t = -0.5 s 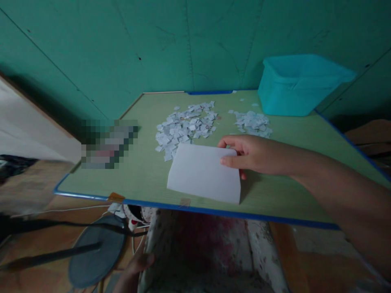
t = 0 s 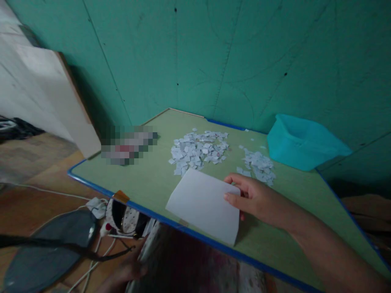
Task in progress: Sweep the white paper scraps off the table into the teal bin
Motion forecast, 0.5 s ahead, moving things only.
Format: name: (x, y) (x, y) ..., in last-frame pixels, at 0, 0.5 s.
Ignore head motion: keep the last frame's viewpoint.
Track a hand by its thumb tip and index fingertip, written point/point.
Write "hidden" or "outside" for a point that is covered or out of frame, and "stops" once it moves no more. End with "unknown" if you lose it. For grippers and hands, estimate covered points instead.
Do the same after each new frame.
stained white tub: (202, 267) (184, 283)
left hand: (145, 264)/(145, 240) (131, 278)/(122, 271)

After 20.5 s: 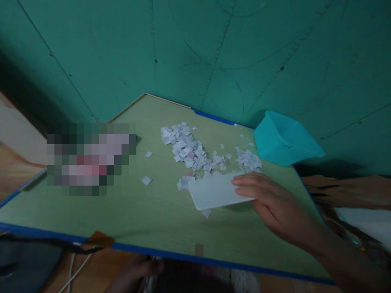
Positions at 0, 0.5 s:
white plastic scraper sheet: (220, 190) (231, 196)
right hand: (251, 193)/(235, 193) (261, 203)/(245, 199)

